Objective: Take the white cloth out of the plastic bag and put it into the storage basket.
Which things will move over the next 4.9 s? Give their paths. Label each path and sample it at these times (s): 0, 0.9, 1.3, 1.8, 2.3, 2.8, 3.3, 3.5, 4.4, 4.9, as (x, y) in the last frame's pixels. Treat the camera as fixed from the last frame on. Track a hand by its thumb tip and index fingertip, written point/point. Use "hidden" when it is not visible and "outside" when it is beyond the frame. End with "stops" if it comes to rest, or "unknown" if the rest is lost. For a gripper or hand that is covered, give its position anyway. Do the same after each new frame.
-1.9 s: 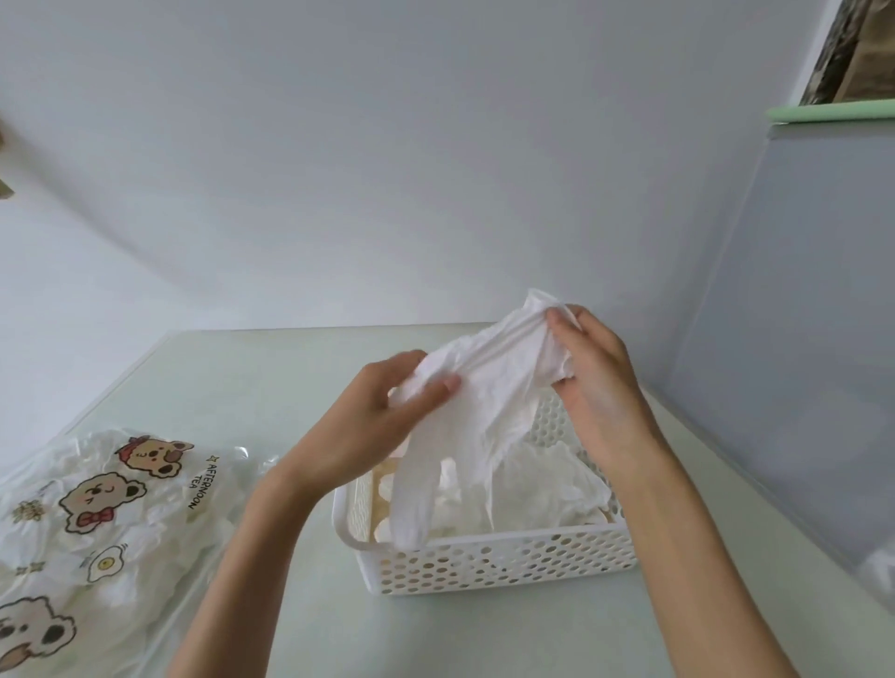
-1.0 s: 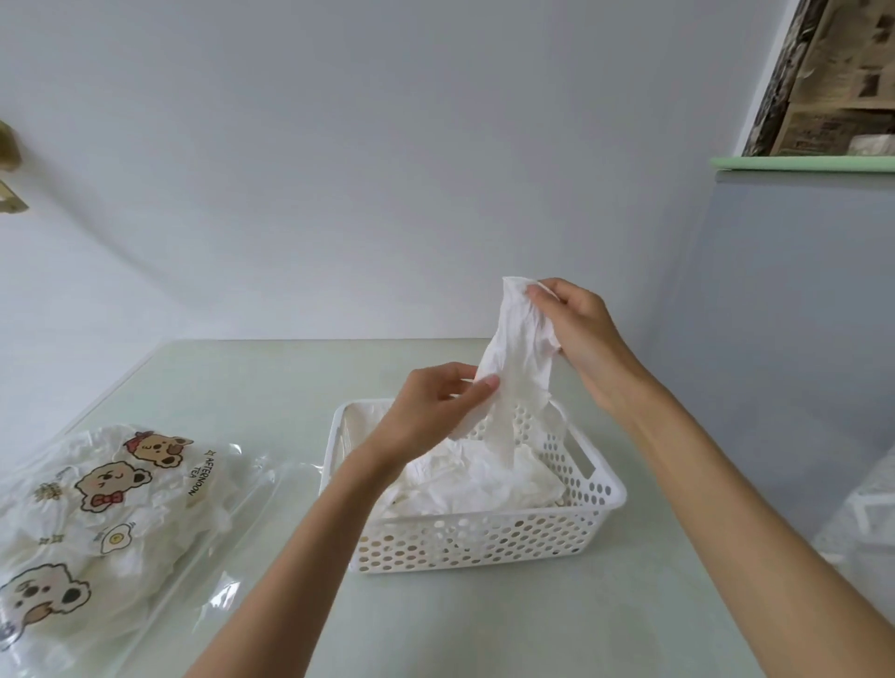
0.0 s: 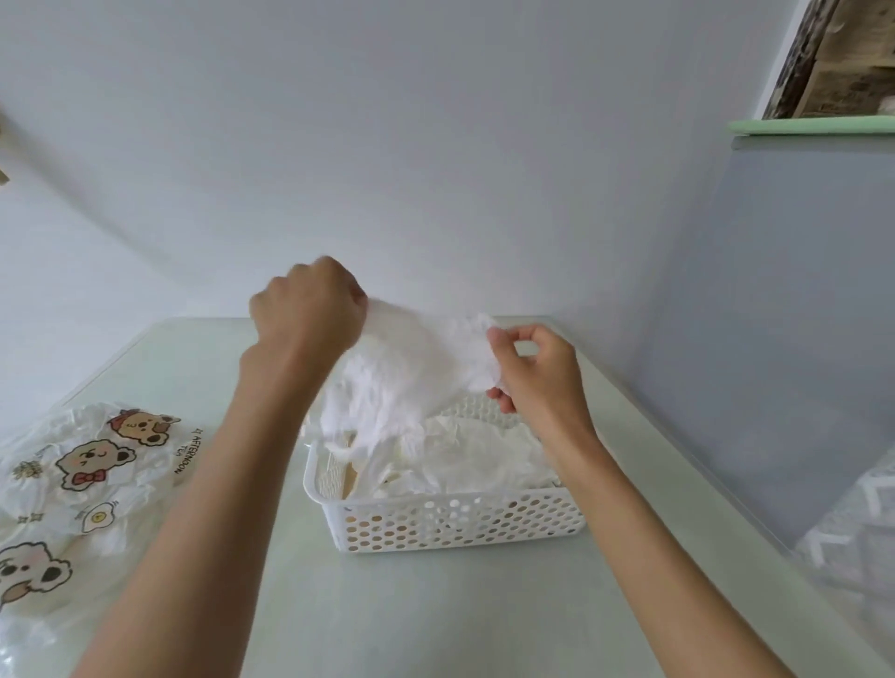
white cloth: (410, 368) (477, 448) (442, 448) (462, 457) stops
left hand: (351, 284)/(349, 279) (454, 476)/(455, 463) (349, 433)/(381, 462) (435, 466)/(446, 420) (433, 485)/(437, 421) (427, 454)/(431, 388) (209, 503)/(168, 445) (222, 523)/(166, 479) (92, 468)/(102, 476) (99, 476)/(99, 475)
right hand: (493, 324)/(496, 340) (554, 424)/(521, 412) (546, 432)/(522, 428) (504, 473)/(484, 444) (514, 494)/(486, 426) (535, 473)/(497, 421) (370, 422)/(347, 419) (285, 417)/(266, 414) (192, 506)/(202, 512) (191, 499)/(182, 495)

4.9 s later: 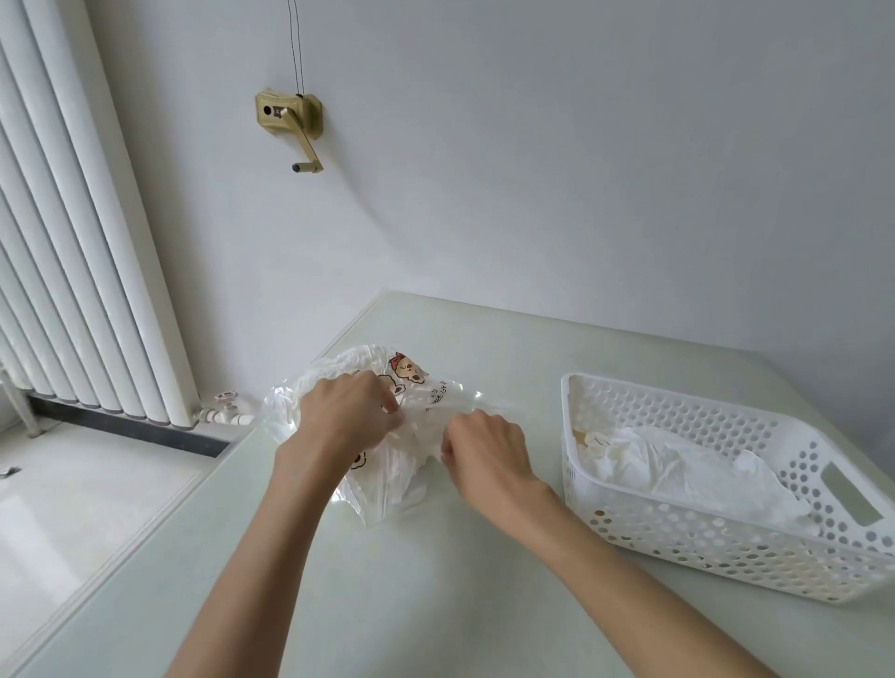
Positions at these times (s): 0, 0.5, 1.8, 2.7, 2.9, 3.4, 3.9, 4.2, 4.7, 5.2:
clear plastic bag with bear prints: (369, 424) (429, 386) (436, 396) stops
white cloth: (431, 426) (538, 443) (666, 367) (810, 389) (866, 397) (870, 385) (893, 359) outside (763, 403) (733, 463)
left hand: (401, 404)/(395, 404) (461, 400)/(466, 403) (603, 320)/(606, 353) (767, 377)/(729, 396) (772, 350)/(688, 383) (766, 356)/(792, 387) (732, 320)/(739, 349) (755, 300)/(755, 317) (657, 343)/(650, 350) (610, 447)/(620, 424)
right hand: (458, 442)/(447, 437) (544, 393)/(549, 407) (668, 378)/(659, 380) (835, 324)/(815, 362) outside outside outside outside (825, 363)/(811, 374) (796, 459)/(770, 424)

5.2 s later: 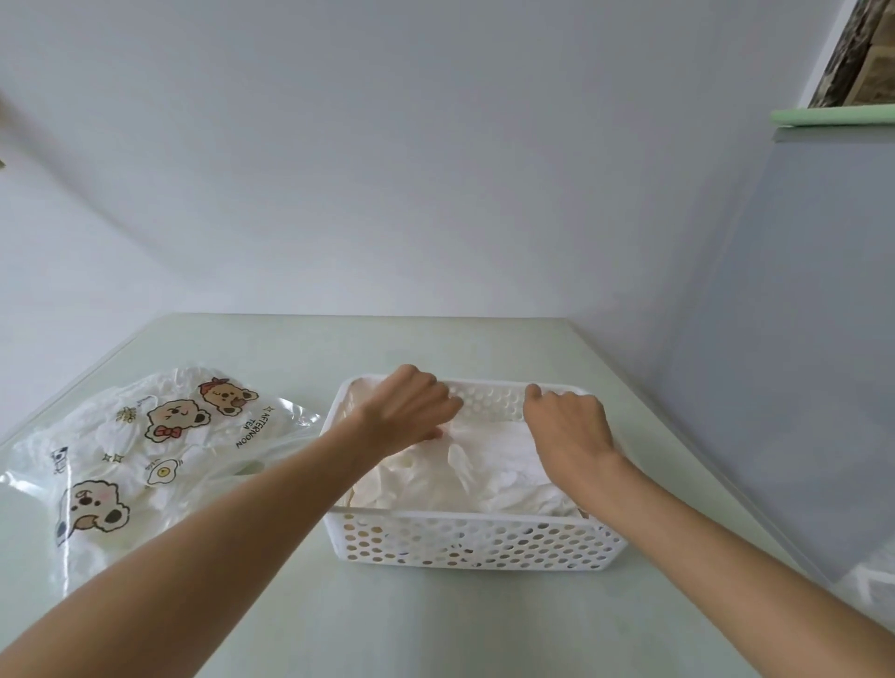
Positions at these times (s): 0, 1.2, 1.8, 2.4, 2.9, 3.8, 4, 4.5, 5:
clear plastic bag with bear prints: (154, 460) (154, 460) (154, 460) (154, 460) (154, 460) (154, 460) (143, 449) (129, 472) (127, 471)
white cloth: (487, 459) (520, 476) (478, 468) (470, 473) stops
left hand: (402, 457)/(404, 431) (480, 451)/(513, 475) (439, 494)/(405, 509) (429, 511)/(431, 444) (409, 457)/(404, 433) (240, 517)/(224, 471) (209, 492)/(191, 481) (83, 467)/(88, 478) (95, 457)/(121, 453)
right hand: (563, 429)/(542, 397) (556, 472)/(516, 489) (534, 466)/(510, 486) (511, 520)/(473, 437) (551, 461)/(515, 457) (244, 462)/(234, 461) (263, 486)/(250, 491) (164, 536)/(151, 550) (195, 506)/(171, 530)

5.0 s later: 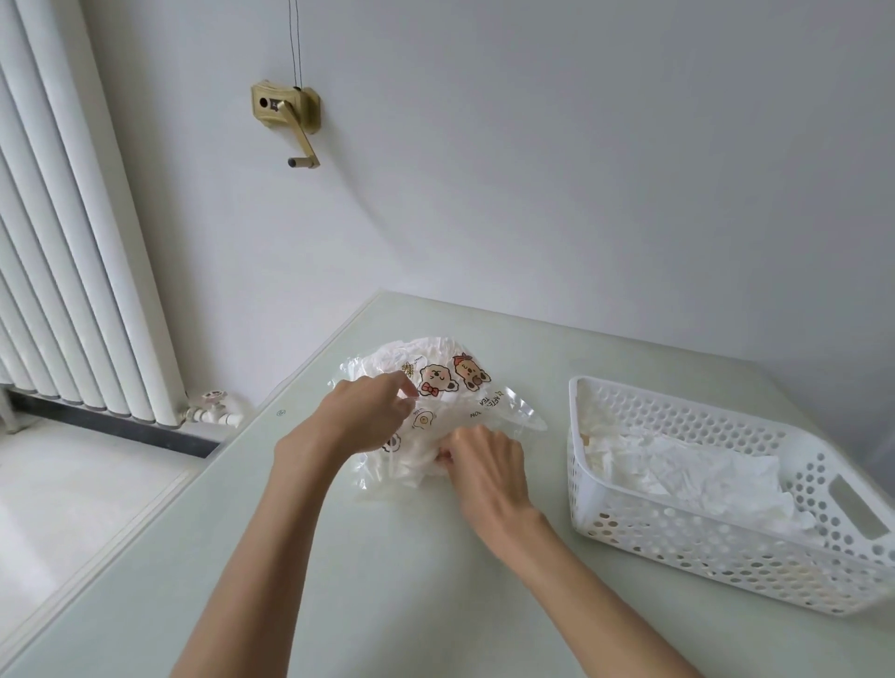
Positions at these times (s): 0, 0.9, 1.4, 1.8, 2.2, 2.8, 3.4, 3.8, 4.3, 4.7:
white cloth: (431, 447) (475, 433) (499, 443) (510, 463) (549, 442) (611, 399) (601, 371) (711, 410) (777, 410) (806, 426)
white cloth: hidden hidden hidden hidden (488, 472) (508, 470) (549, 521) stops
left hand: (410, 392)/(415, 394) (423, 405)/(447, 399) (501, 393)/(503, 414) (490, 447)/(498, 437) (484, 450)/(497, 448) (480, 463)/(489, 460) (611, 382)/(596, 401) (717, 388)/(680, 403) (740, 365)/(736, 393) (743, 390)/(728, 430)
right hand: (462, 448)/(446, 462) (516, 423)/(515, 434) (526, 397)/(523, 403) (542, 475)/(519, 439) (572, 412)/(566, 405) (643, 316)/(637, 306) (656, 320)/(643, 304) (754, 391)/(711, 393) (845, 350)/(833, 360) (857, 332)/(850, 332)

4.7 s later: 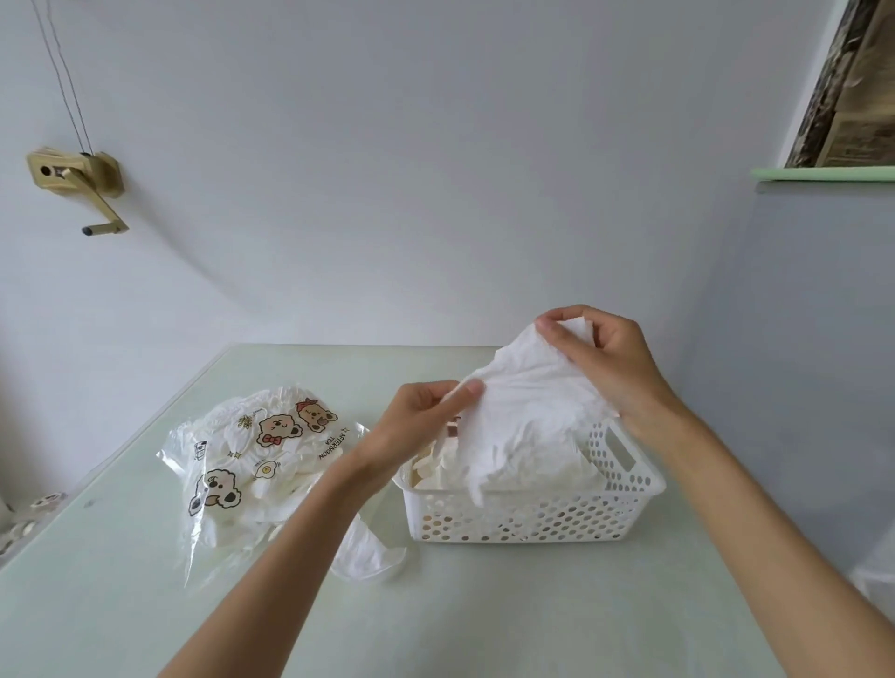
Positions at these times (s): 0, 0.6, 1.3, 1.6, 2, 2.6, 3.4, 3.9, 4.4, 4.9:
white cloth: (524, 401) (510, 375) (498, 385) (514, 441) (513, 447) (501, 445) (499, 439) (503, 451) (500, 462) (500, 462)
white cloth: (364, 548) (364, 548) (364, 548) (364, 548) (364, 548) (364, 548) (364, 548) (364, 548) (364, 548) (344, 526)
left hand: (480, 383)/(488, 417) (458, 370)/(472, 397) (443, 350)/(442, 359) (464, 420)/(452, 433) (478, 439)/(482, 431) (477, 463)/(487, 460) (487, 473)/(477, 489) (470, 477)/(492, 437) (442, 456)/(451, 452) (283, 531)/(298, 485)
right hand: (535, 324)/(532, 325) (592, 329)/(587, 337) (577, 349)/(576, 357) (570, 413)/(568, 423) (601, 443)/(578, 408) (514, 474)/(503, 466) (523, 472)/(500, 468) (544, 499)/(516, 441) (538, 461)/(525, 435) (338, 609)/(366, 564)

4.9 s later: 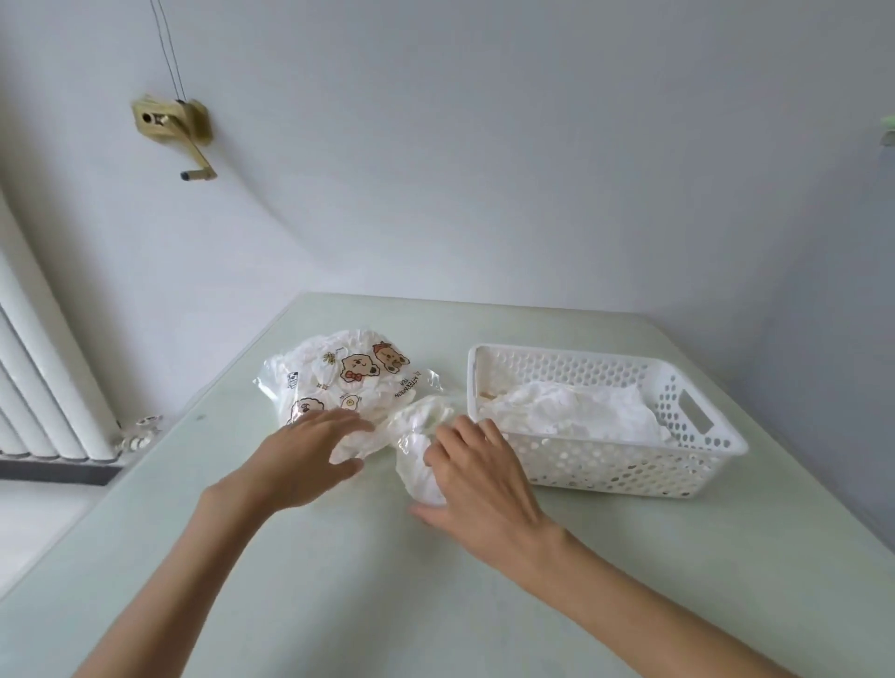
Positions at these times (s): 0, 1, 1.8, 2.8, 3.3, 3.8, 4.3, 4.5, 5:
white cloth: (422, 454) (499, 381) (636, 315) (647, 318) (617, 330) (545, 270) (575, 401) (581, 408) (582, 416)
left hand: (367, 454)/(378, 416) (506, 353)/(512, 370) (550, 294)/(562, 291) (547, 298)/(559, 296) (600, 284)/(614, 291) (493, 241)/(506, 251) (571, 353)/(568, 357) (583, 366)/(585, 362) (571, 419)/(571, 390)
right hand: (417, 524)/(443, 488) (540, 317)/(519, 324) (713, 212)/(697, 232) (718, 226)/(705, 243) (611, 217)/(603, 234) (601, 205)/(590, 224) (643, 363)/(640, 371) (651, 364)/(651, 364) (594, 414)/(591, 391)

